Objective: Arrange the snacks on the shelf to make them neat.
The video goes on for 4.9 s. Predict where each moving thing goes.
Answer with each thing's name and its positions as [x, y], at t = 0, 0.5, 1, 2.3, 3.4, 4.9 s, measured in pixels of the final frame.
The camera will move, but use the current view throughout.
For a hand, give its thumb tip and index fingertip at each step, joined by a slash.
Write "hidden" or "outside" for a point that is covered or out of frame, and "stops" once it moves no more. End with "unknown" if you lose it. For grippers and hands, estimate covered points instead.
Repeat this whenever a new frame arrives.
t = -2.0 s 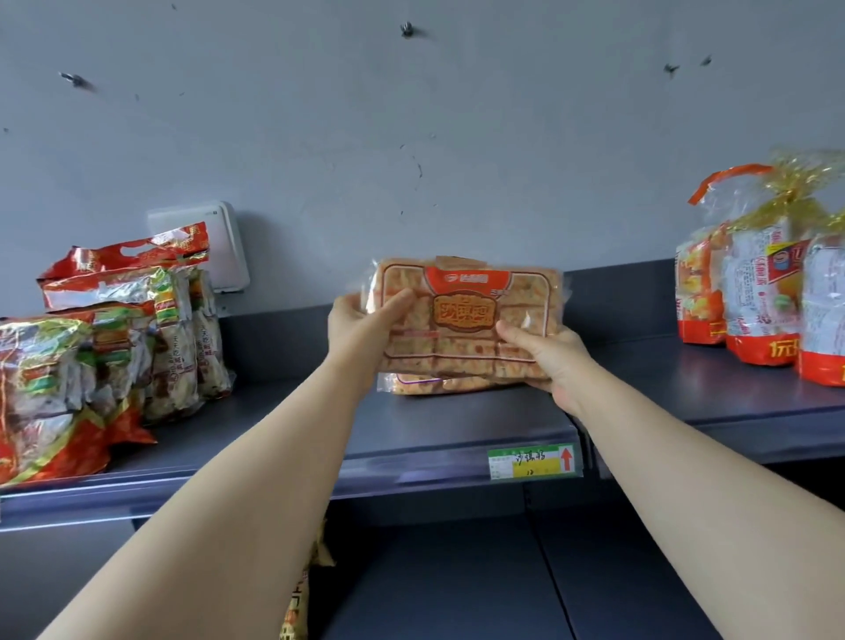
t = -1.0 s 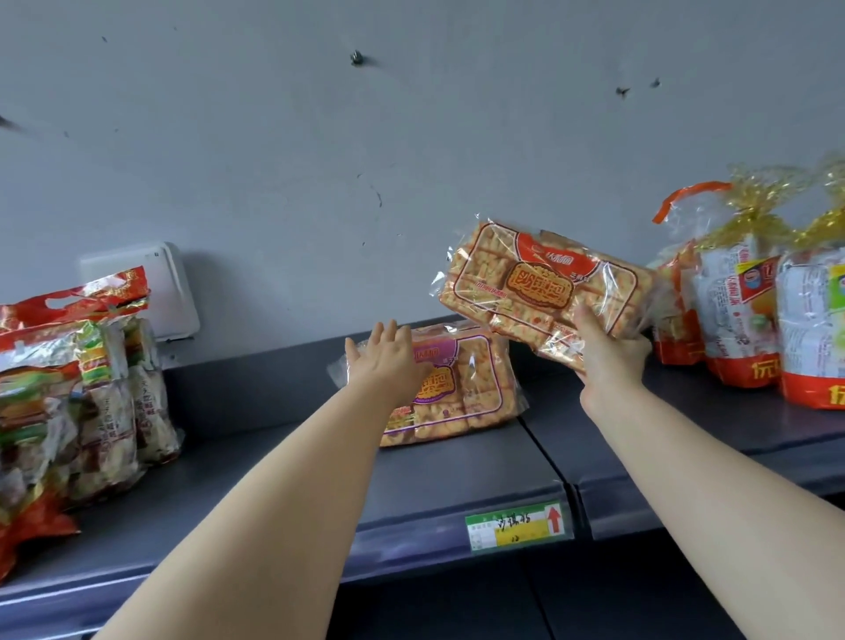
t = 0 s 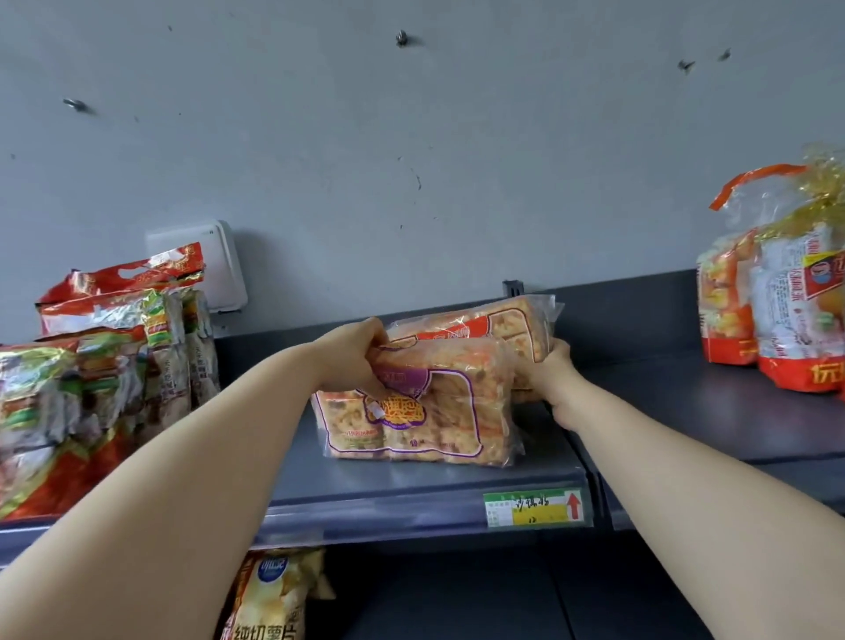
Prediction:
clear sachima pack with purple label: [416, 402] [450, 397] [455, 388] [457, 394] stops
left hand: [383, 398]/[386, 349] [430, 382]/[418, 339] [398, 359]/[339, 353] [391, 383]/[347, 368] outside/[560, 576] outside
right hand: [492, 347]/[538, 340] [521, 365]/[516, 358] [549, 340]/[544, 366] [540, 370]/[558, 360] outside outside

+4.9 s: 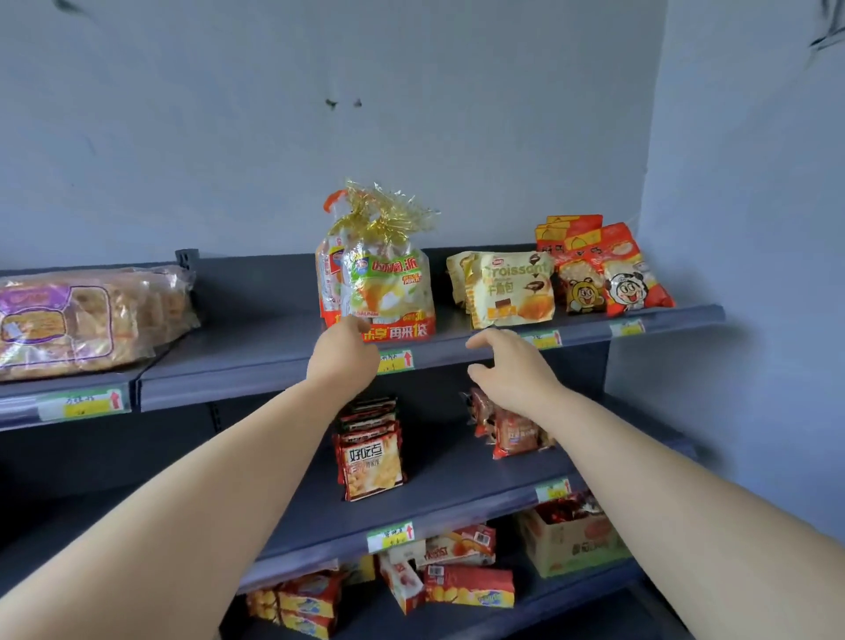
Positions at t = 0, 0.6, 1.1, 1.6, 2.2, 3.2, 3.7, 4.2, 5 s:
gold-tied pie bag with green label: [388, 286] [379, 294] [340, 300] [330, 303] [335, 298] [367, 297] [368, 296] [370, 294] [370, 286]
gold-tied pie bag with red label: [333, 277] [333, 277] [333, 277] [368, 278] [375, 276] [402, 271] stops
left hand: [362, 343]/[363, 322] [364, 279]/[318, 276] [327, 276]/[315, 285] [313, 279]/[308, 291] [317, 274]/[311, 287] [337, 251]/[339, 265] [331, 246]/[336, 251] [313, 247]/[313, 254] [341, 287]/[306, 286]
right hand: [474, 360]/[468, 338] [427, 273]/[444, 267] [390, 277]/[381, 271] [381, 277]/[390, 266] [390, 281]/[394, 277] [392, 266]/[405, 244] [387, 245]/[390, 246] [404, 240]/[410, 244] [396, 296]/[419, 271]

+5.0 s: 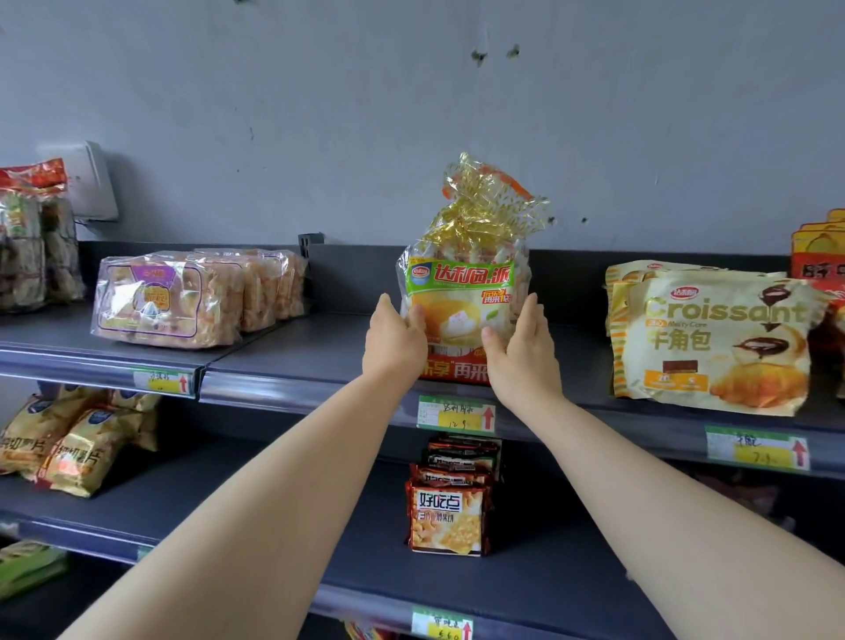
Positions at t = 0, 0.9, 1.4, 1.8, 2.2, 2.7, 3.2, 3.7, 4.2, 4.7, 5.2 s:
cream croissant bag: [716, 343] [716, 343] [721, 346] [726, 343] [737, 341] [755, 340] [772, 347] [767, 354] [765, 352] [756, 353] [743, 344]
left hand: [413, 299]/[379, 291] [639, 338]/[583, 318] [679, 323]/[581, 307] [706, 327]/[623, 313] [748, 321]/[688, 323] [774, 319]/[682, 315] [716, 230]/[677, 241] [722, 251]/[714, 259] [679, 268]/[670, 270] [660, 255]/[650, 259] [688, 237]/[676, 245]
right hand: [487, 322]/[534, 289] [799, 358]/[803, 326] [819, 346]/[837, 328] [785, 341]/[840, 326] [783, 340]/[772, 326] outside/[802, 300] [772, 304]/[754, 282] [763, 343]/[749, 293] [768, 345]/[727, 284] [754, 342]/[727, 281] [739, 336]/[707, 267]

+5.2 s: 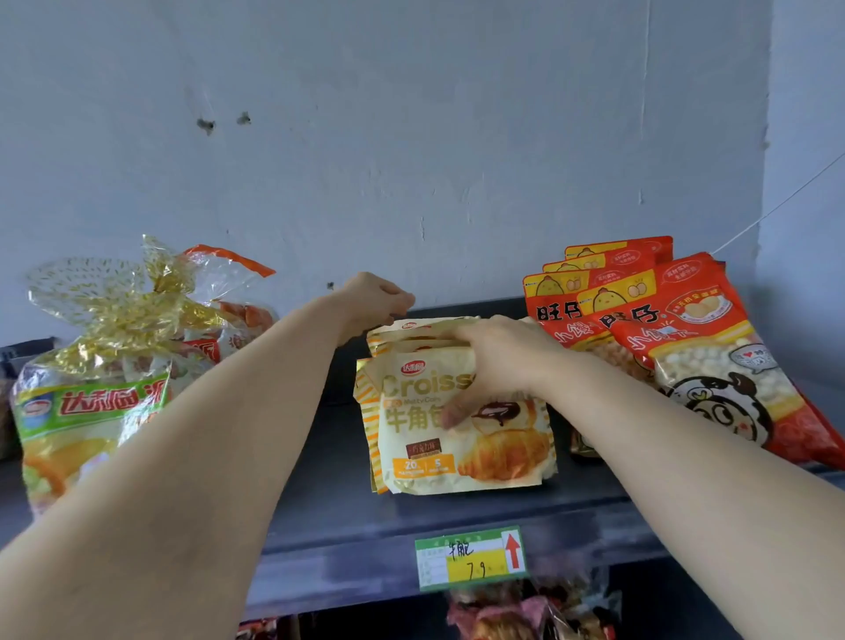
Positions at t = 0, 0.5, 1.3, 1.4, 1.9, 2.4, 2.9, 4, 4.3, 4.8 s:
cream croissant bag: [459, 420] [454, 411] [446, 403] [448, 400] [464, 413] [465, 409] [458, 401] [451, 400] [458, 408] [459, 413]
left hand: [413, 300]/[410, 307] [440, 367]/[417, 341] [446, 420]/[360, 382] [446, 412]/[356, 374] [424, 408]/[325, 386] [384, 415]/[346, 423] [393, 406]/[374, 437] [433, 464]/[402, 355] [445, 480]/[397, 363] [448, 471]/[380, 359]
right hand: [427, 423]/[429, 332] [473, 381]/[496, 330] [496, 391]/[544, 329] [497, 382]/[539, 326] [528, 421]/[564, 362] [542, 433]/[565, 379] [526, 430]/[544, 362] [526, 476]/[487, 388] [525, 486]/[498, 393] [535, 497]/[525, 395]

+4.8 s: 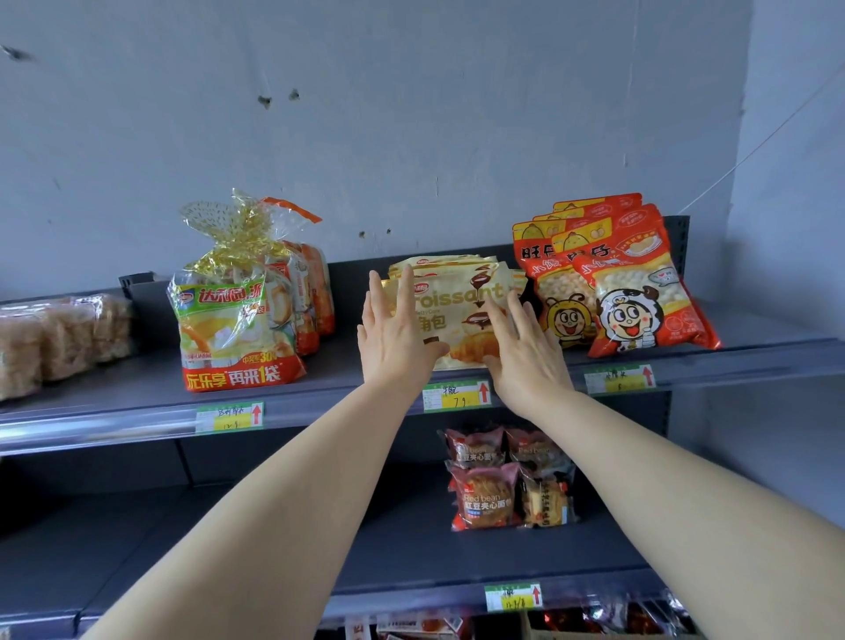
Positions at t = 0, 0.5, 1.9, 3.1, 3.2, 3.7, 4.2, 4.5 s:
cream croissant bag: [456, 317] [456, 316] [421, 332] stops
red snack bag with cow-costume cartoon: [638, 285] [638, 285] [685, 231] [661, 260] [660, 259] [690, 258] [646, 261] [645, 264]
red snack bag with bee-costume cartoon: [558, 284] [558, 284] [578, 279] [597, 256] [598, 256] [625, 260] [614, 252] [616, 245]
left hand: [443, 338]/[401, 265] [437, 310]/[439, 293] [579, 287]/[539, 263] [618, 254]/[574, 252] [638, 259]/[573, 251] [619, 240]/[598, 270] [673, 271]/[614, 264] [662, 243]/[612, 266]
right hand: [499, 358]/[493, 290] [515, 341]/[527, 300] [718, 244]/[711, 246] [668, 260]/[690, 264] [668, 261]/[689, 264] [695, 257]/[717, 258] [663, 252]/[676, 260] [680, 230]/[654, 268]

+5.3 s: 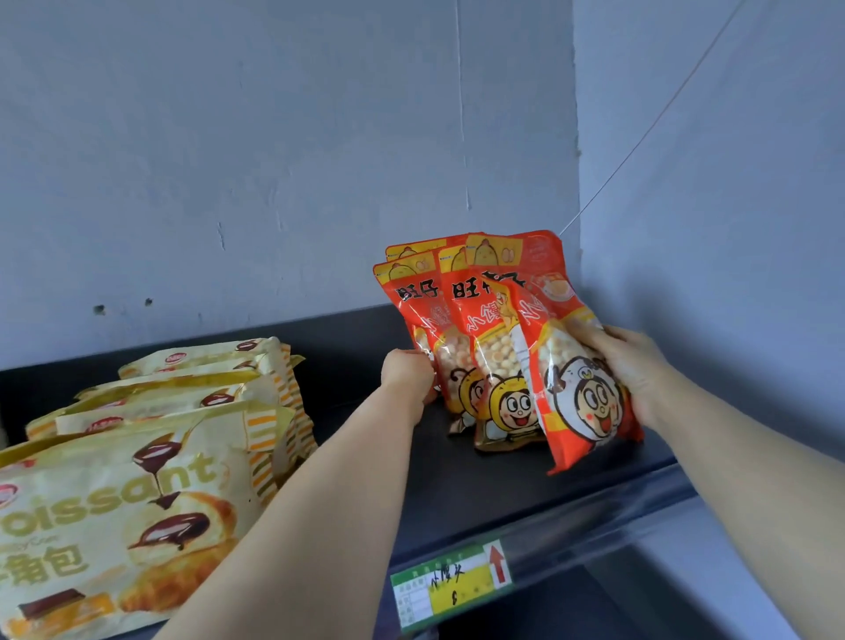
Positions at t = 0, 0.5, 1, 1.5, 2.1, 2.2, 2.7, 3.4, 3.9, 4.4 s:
red snack bag with cow-costume cartoon: [561, 356] [551, 358] [531, 351] [486, 364] [494, 363] [493, 365] [478, 365] [451, 355] [466, 368] [469, 376]
red snack bag with bee-costume cartoon: [495, 346] [495, 346] [495, 346] [436, 370] [441, 358] [441, 358] [417, 351] [410, 304] [403, 263] [403, 263]
red snack bag with bee-costume cartoon: [436, 337] [431, 339] [418, 314] [400, 319] [394, 317] [404, 329] [390, 321] [385, 287] [382, 259] [382, 259]
red snack bag with yellow top strip: [422, 248] [425, 286] [378, 283] [378, 283] [378, 283] [376, 284] [404, 245] stops
left hand: [426, 362]/[431, 356] [417, 358]/[421, 356] [427, 320]/[414, 312] [419, 310]/[422, 329] [411, 348]/[413, 345] [394, 353]/[395, 352] [427, 355]/[428, 358] [456, 376]/[429, 377] [428, 334]/[420, 354] [498, 425]/[441, 415]
right hand: [559, 320]/[559, 337] [555, 321]/[550, 331] [539, 318]/[537, 324] [505, 321]/[505, 329] [512, 319]/[512, 325] [510, 319]/[511, 325] [502, 317]/[502, 323] [508, 345]/[499, 357] [531, 330]/[517, 338] [546, 356]/[550, 371]

